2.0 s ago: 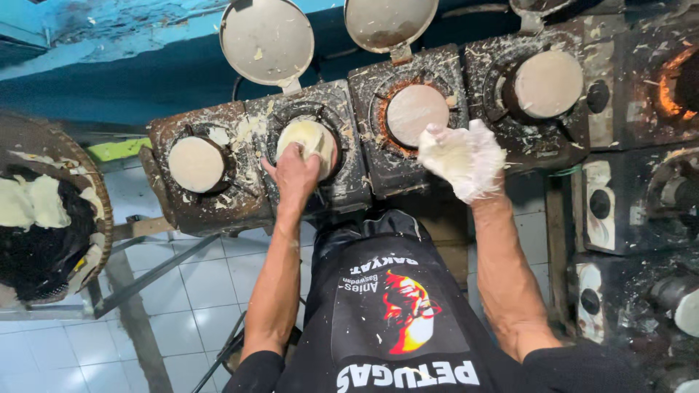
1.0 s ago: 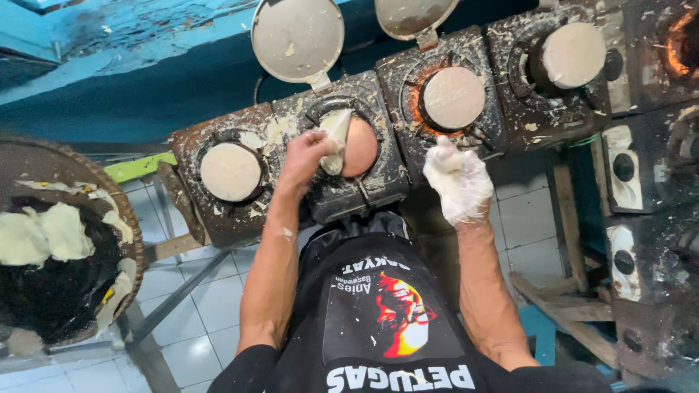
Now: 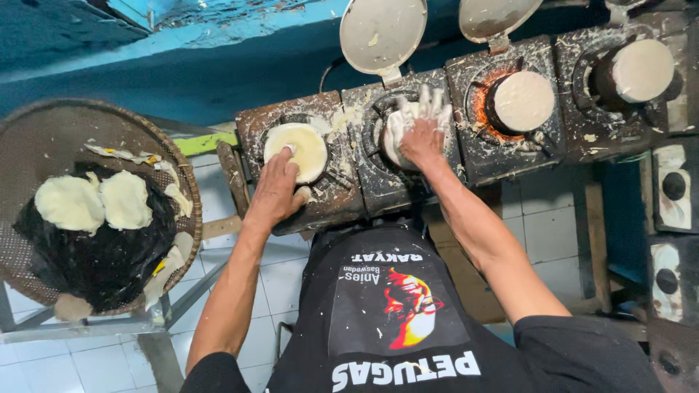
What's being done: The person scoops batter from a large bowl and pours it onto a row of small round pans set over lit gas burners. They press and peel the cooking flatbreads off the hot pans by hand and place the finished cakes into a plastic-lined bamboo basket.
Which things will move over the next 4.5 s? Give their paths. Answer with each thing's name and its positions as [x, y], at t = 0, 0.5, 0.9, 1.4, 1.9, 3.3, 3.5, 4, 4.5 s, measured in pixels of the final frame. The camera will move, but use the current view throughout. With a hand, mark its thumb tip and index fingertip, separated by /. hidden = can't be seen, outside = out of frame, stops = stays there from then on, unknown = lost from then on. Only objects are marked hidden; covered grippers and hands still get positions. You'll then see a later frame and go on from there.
stack of thin round flatbreads: [296, 152] [296, 151] [295, 148] [293, 149] [289, 151] [224, 165] [173, 187] [113, 248] [114, 253]
lump of sticky white dough: [413, 129] [408, 131] [425, 128] [410, 136] [479, 149] [424, 194] [399, 182] [350, 192] [367, 190]
left hand: [298, 191]/[295, 169] [301, 187]/[300, 166] [306, 181]/[300, 162] [309, 170]/[300, 157] [332, 160]/[307, 151] [181, 185]/[198, 160] [155, 210]/[142, 187] [122, 256]/[80, 257] [157, 226]/[125, 222]
right hand: [394, 130]/[401, 106] [387, 140]/[394, 115] [405, 125]/[417, 104] [411, 131]/[407, 120] [501, 126]/[473, 121] [449, 166]/[420, 170] [416, 150]/[390, 157] [351, 165]/[333, 167] [382, 161]/[359, 152]

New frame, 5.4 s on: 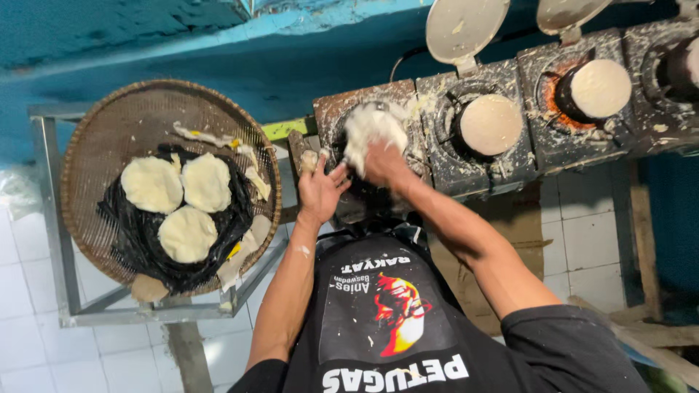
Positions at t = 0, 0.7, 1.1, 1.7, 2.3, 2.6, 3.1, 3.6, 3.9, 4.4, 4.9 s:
lump of sticky white dough: [371, 133] [378, 126] [424, 109] [502, 160] [653, 270] outside [665, 388] outside outside outside hidden
left hand: [309, 158]/[327, 149] [314, 156]/[330, 149] [313, 159]/[330, 150] [352, 121]/[343, 95] [454, 86]/[454, 78] [547, 177]/[555, 176] [661, 248]/[666, 254] outside outside outside [680, 361]/[676, 352]
right hand: [353, 150]/[348, 124] [358, 126]/[362, 120] [429, 87]/[423, 89] [524, 137]/[492, 129] [681, 265]/[656, 244] outside outside/[680, 380] outside outside outside outside

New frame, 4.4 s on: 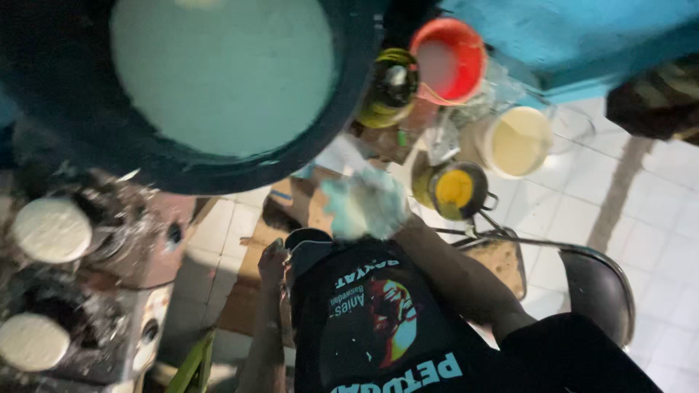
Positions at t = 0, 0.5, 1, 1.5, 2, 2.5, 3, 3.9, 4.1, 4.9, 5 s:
stack of thin round flatbreads: [52, 229] [52, 229] [52, 229] [52, 229] [52, 229] [52, 229] [54, 231] [56, 228] [55, 227] [25, 335] [37, 330]
lump of sticky white dough: [363, 205] hidden hidden hidden outside outside [256, 43] [266, 65] [255, 53] [69, 207] [57, 206]
left hand: [284, 238]/[282, 229] [228, 268]/[225, 270] [168, 206]/[174, 194] [151, 123]/[145, 106] [162, 116]/[159, 97] [100, 169]/[89, 155] [93, 199]/[22, 214] [87, 230]/[53, 241] [105, 200]/[65, 223] [64, 329]/[44, 329] [81, 330]/[63, 328]
right hand: [369, 171]/[330, 183] [269, 69]/[282, 60] [216, 96]/[207, 102] [236, 117]/[237, 119] outside outside [238, 14]/[237, 23] [270, 20]/[258, 27] [255, 20]/[242, 27] [67, 222]/[61, 213] [58, 233]/[45, 221]

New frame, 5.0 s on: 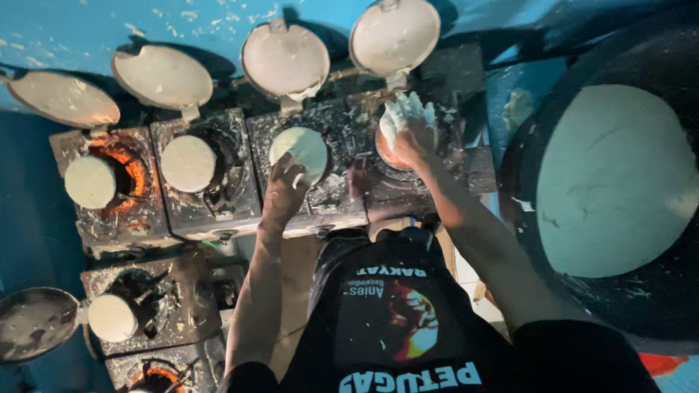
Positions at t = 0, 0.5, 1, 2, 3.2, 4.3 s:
stack of thin round flatbreads: [298, 156] [302, 158] [300, 157] [298, 158] [193, 158] [198, 159]
lump of sticky white dough: [403, 118] [422, 119] [421, 123] [448, 123] [307, 164] [300, 146]
left hand: [305, 182]/[303, 170] [325, 191]/[310, 164] [323, 185]/[309, 162] [319, 190]/[303, 164] [206, 187]/[203, 171] [216, 180]/[208, 162]
right hand: [381, 128]/[382, 111] [403, 129]/[411, 113] [408, 125]/[418, 110] [463, 101]/[441, 92] [290, 194]/[289, 180] [275, 144]/[277, 133]

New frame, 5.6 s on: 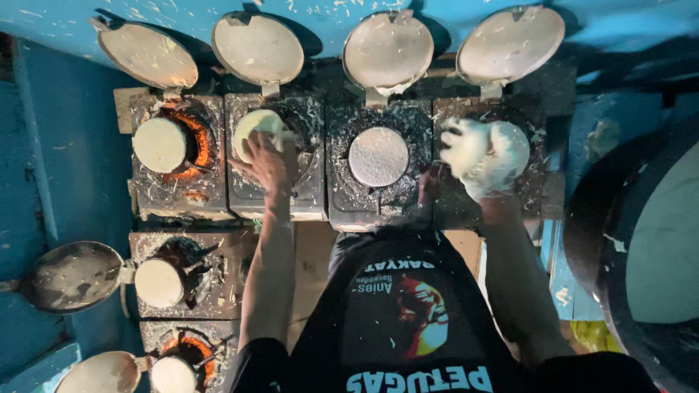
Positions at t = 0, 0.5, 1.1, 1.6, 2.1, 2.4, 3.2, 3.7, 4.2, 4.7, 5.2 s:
stack of thin round flatbreads: [260, 135] [221, 142] [150, 280] [150, 285] [156, 283] [157, 284] [138, 284] [138, 284] [138, 284] hidden hidden
thin round flatbread: [159, 145] [159, 145] [159, 145] [159, 145] [159, 145] [159, 145] [162, 144] [136, 144] [99, 266] [151, 283] [131, 292]
lump of sticky white dough: [481, 155] [440, 149] [300, 132] [277, 140] [265, 150] [291, 116] [305, 117] [300, 148] [193, 131] [160, 139] [161, 143]
left hand: [281, 134]/[257, 121] [212, 146]/[188, 145] [173, 290]/[163, 281] [181, 305]/[167, 292] [198, 305]/[175, 288] [181, 301]/[155, 291] [197, 159]/[161, 141] [145, 139]/[128, 128] [134, 279]/[117, 274] [189, 293]/[164, 283] outside
right hand: [490, 129]/[452, 125] [440, 124]/[418, 117] [293, 148]/[303, 128] [267, 176]/[278, 155] [246, 181]/[254, 161] [261, 126]/[281, 114] [331, 87]/[295, 97] [300, 139]/[297, 136] [175, 135]/[188, 119] [147, 163]/[161, 142] [140, 157]/[157, 139]

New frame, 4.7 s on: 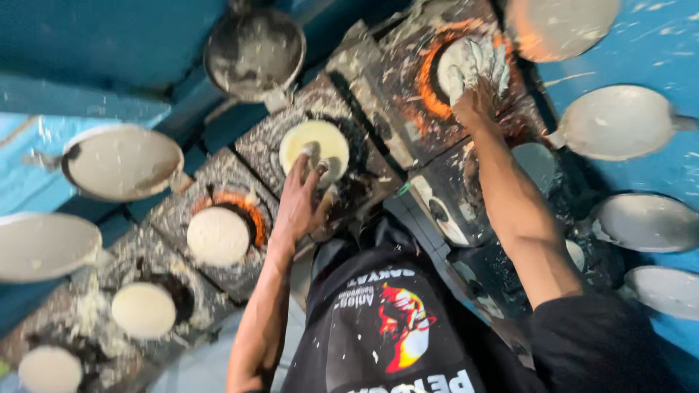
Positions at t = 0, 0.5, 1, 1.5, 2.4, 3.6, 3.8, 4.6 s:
thin round flatbread: [315, 152] [318, 154] [318, 154] [318, 154] [319, 152] [312, 148] [309, 143] [200, 240]
lump of sticky white dough: [472, 68] [466, 69] [478, 57] [470, 59] [500, 54] [427, 186] [429, 167] [302, 141]
left hand: [328, 195]/[320, 163] [310, 333]/[326, 323] [339, 366]/[339, 341] [368, 351]/[352, 312] [349, 166]/[326, 151] [310, 166]/[311, 144] [295, 153]/[294, 137] [228, 255]/[221, 241]
right hand: [438, 67]/[455, 61] [445, 57]/[456, 54] [470, 31]/[465, 34] [474, 28]/[459, 30] outside [448, 153]/[411, 154] [460, 137]/[421, 131] [286, 161]/[274, 140]

